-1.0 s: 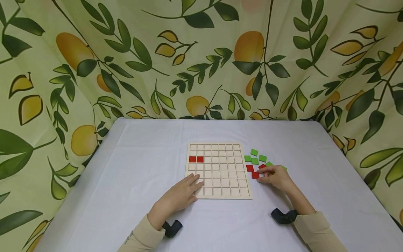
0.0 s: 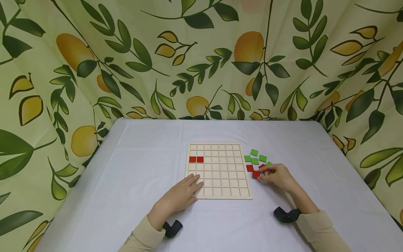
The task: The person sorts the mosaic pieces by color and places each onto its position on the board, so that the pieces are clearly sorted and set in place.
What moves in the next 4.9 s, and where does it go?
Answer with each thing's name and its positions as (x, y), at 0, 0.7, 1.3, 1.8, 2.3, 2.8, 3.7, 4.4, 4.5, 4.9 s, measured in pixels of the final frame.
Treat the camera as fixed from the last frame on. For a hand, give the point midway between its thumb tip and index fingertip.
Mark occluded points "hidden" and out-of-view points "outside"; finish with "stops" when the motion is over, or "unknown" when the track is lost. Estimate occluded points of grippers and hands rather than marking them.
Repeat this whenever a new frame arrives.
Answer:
red square mosaic tile: (256, 174) (253, 171) (247, 168) (243, 165) (239, 162) (234, 161) (225, 159) (218, 158) (218, 158) (215, 158)
right hand: (262, 177) (258, 173) (254, 170) (248, 167) (244, 165) (239, 163) (230, 161) (223, 159) (222, 159) (219, 160)

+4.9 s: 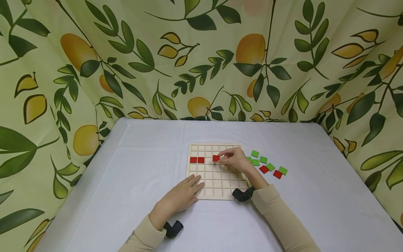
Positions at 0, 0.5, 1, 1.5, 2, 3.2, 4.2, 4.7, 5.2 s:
right hand: (220, 160) (217, 161) (214, 161) (213, 161) (212, 161) (213, 160) (222, 163) (228, 165) (235, 166)

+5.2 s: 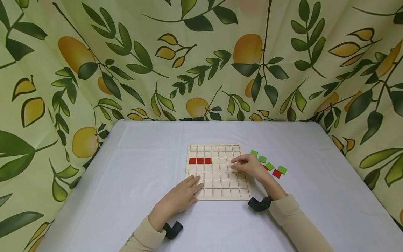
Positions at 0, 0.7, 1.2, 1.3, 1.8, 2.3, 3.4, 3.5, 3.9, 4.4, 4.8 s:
right hand: (234, 166) (242, 167) (247, 168) (249, 168) (252, 170) stops

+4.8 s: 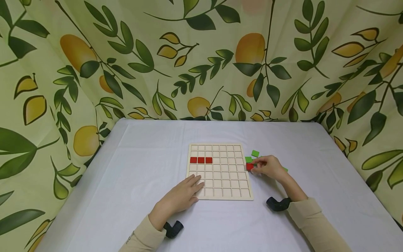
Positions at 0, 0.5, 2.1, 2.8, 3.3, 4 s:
red square mosaic tile: (250, 167) (246, 165) (233, 162) (227, 161) (223, 160) (218, 159)
right hand: (255, 168) (252, 167) (238, 164) (231, 163) (227, 162) (222, 161)

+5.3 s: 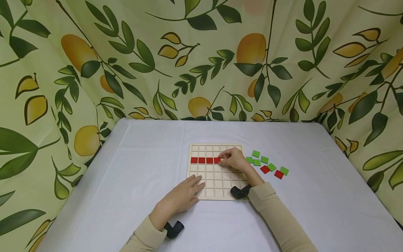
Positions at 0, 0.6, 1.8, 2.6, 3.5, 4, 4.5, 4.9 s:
right hand: (220, 162) (221, 162) (229, 167) (237, 171) (249, 173) (260, 172) (268, 171) (270, 171)

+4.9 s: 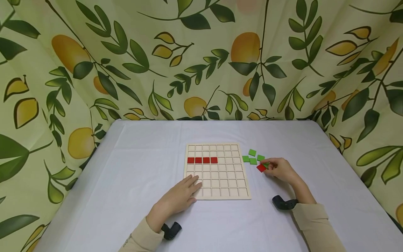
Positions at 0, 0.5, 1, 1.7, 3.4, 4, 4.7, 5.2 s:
red square mosaic tile: (261, 168) (259, 169) (259, 169) (255, 167) (241, 161) (235, 159) (230, 159) (227, 160)
right hand: (266, 169) (266, 171) (266, 172) (262, 169) (247, 163) (241, 161) (235, 161) (231, 162)

